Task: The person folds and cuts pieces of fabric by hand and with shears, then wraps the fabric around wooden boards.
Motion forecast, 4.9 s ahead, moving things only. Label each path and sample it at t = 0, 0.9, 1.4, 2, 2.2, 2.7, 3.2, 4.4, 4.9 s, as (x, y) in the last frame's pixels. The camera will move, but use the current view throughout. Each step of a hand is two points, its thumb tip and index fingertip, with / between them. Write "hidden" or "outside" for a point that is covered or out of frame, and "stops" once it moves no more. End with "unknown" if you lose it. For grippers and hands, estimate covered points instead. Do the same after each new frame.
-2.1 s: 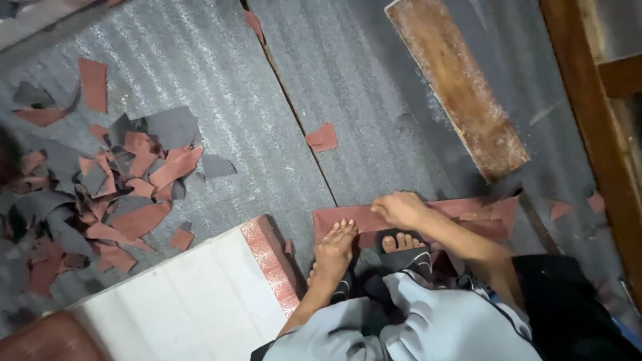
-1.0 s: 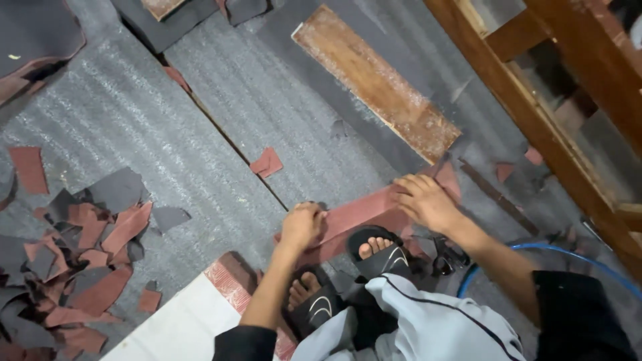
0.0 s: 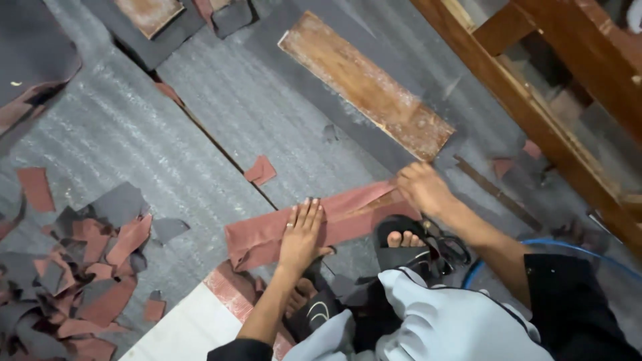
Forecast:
board wrapped in red fabric: (321, 223) (325, 224) (322, 223) (324, 212) (320, 215) (321, 219) (319, 217) (325, 137) (344, 138)
black-handled shears: (444, 251) (444, 251) (444, 251) (444, 251) (444, 251) (444, 251) (444, 251) (418, 223) (406, 193)
left hand: (330, 255)/(319, 205) (379, 221)/(386, 198) (383, 183)/(379, 157) (388, 223)/(390, 185) (378, 180)/(385, 192) (372, 206)/(384, 187) (382, 252)/(377, 198) (306, 97)/(305, 84) (330, 124)/(338, 100)
right hand: (401, 191)/(398, 186) (401, 205)/(397, 192) (396, 215)/(390, 207) (394, 213)/(388, 202) (392, 212)/(388, 202) (394, 208)/(386, 201) (390, 213)/(386, 199) (436, 252)/(441, 235) unknown

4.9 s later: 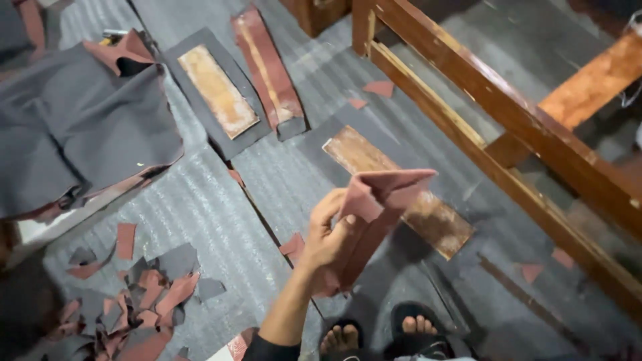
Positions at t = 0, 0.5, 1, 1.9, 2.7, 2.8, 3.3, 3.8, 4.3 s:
board wrapped in red fabric: (363, 229) (369, 233) (364, 221) (374, 221) (376, 251) (376, 252) (363, 249) (366, 250) (372, 247)
black-handled shears: (434, 289) (408, 237) (374, 235) (373, 234) (369, 245) (369, 246) hidden hidden hidden
left hand: (353, 217)/(360, 200) (352, 228)/(331, 191) (364, 244)/(359, 216) (368, 253)/(360, 207) (348, 221)/(362, 199) (337, 225)/(362, 200) (319, 214)/(345, 189) (331, 229)/(341, 217) (344, 243)/(358, 206)

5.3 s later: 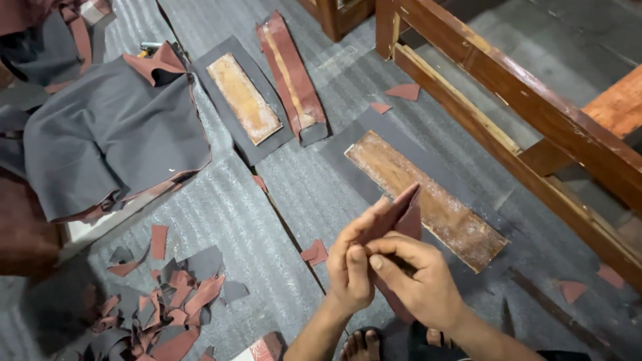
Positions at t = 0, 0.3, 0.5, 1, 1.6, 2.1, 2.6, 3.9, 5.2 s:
board wrapped in red fabric: (396, 251) (392, 253) (388, 249) (380, 241) (386, 250) (386, 268) (390, 268) (388, 244) (375, 292)
left hand: (357, 249)/(374, 216) (352, 247)/(381, 230) (341, 246)/(371, 234) (342, 244)/(354, 230) (351, 249)/(365, 235) (331, 247)/(358, 231) (360, 240)/(360, 212) (352, 210)/(358, 153) (348, 199)/(349, 188)
right hand: (376, 259)/(370, 252) (377, 253)/(381, 240) (365, 265)/(373, 252) (367, 266)/(366, 257) (370, 258)/(372, 247) (365, 253)/(370, 224) (382, 227)/(381, 220) (403, 219)/(406, 211) (362, 207)/(364, 222)

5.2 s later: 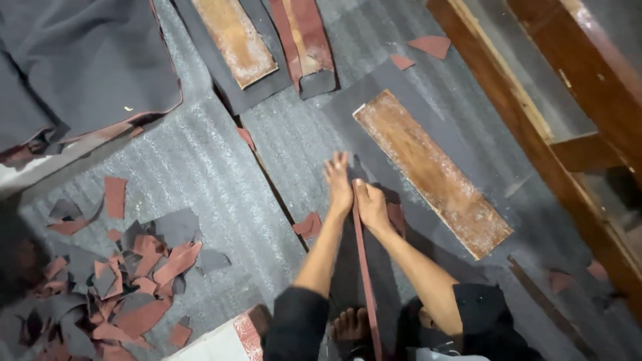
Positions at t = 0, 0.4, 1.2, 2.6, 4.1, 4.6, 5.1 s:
board wrapped in red fabric: (365, 271) (366, 272) (362, 274) (354, 272) (405, 307) stops
left hand: (344, 168)/(344, 152) (343, 174)/(346, 162) (353, 199)/(340, 185) (330, 184)/(334, 173) (364, 216)/(378, 195) (376, 226)/(367, 203) (370, 220)/(385, 198)
right hand: (360, 180)/(359, 195) (360, 182)/(357, 193) (352, 185)/(350, 195) (348, 191)/(351, 185) (402, 219)/(402, 209) (407, 220)/(406, 210) (409, 218)/(407, 209)

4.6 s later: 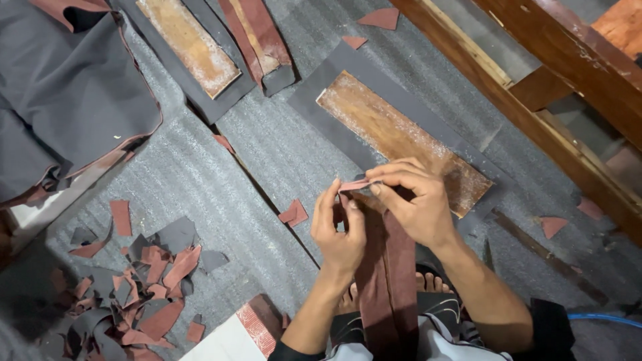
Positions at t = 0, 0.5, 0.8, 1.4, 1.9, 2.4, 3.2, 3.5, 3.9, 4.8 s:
left hand: (350, 201)/(337, 180) (341, 195)/(356, 173) (351, 195)/(363, 175) (359, 196)/(360, 174) (349, 191)/(368, 179) (345, 194)/(377, 180) (360, 209)/(370, 200) (363, 205)/(373, 194) (359, 208)/(369, 186) (348, 209)/(355, 200)
right hand: (373, 189)/(371, 180) (376, 187)/(373, 179) (377, 192)/(375, 183) (379, 205)/(374, 200) (374, 219)/(364, 214) (369, 230)/(375, 206) (378, 225)/(380, 206) (376, 214)/(377, 206) (377, 221)/(371, 212) (363, 253)/(355, 230)

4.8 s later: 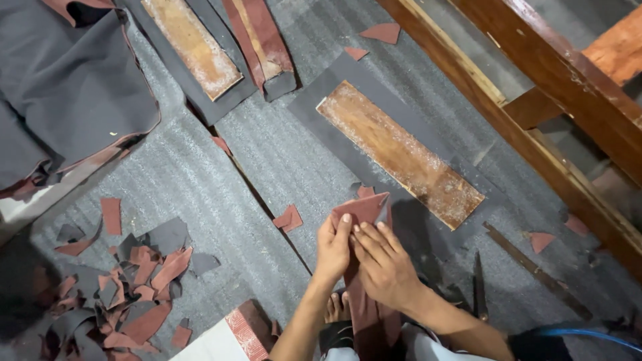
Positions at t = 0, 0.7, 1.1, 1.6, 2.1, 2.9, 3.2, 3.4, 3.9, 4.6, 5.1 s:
board wrapped in red fabric: (371, 286) (374, 283) (369, 273) (286, 170) (306, 182) (295, 170) (183, 250) outside outside hidden hidden
left hand: (348, 216)/(354, 207) (358, 225)/(358, 203) (344, 231)/(350, 221) (216, 231)/(230, 218) (296, 220)/(287, 213) (291, 233)/(294, 233) (207, 323)/(213, 322) outside outside (294, 354)/(280, 347) (328, 276)/(317, 263)
right hand: (362, 260)/(356, 237) (377, 217)/(381, 203) (372, 206)/(380, 192) (328, 249)/(336, 252) (340, 257)/(342, 241) (340, 234)/(338, 223) (347, 248)/(342, 243) (362, 237)/(361, 233) (332, 239)/(334, 237) (458, 231)/(462, 224) (496, 223)/(512, 215)

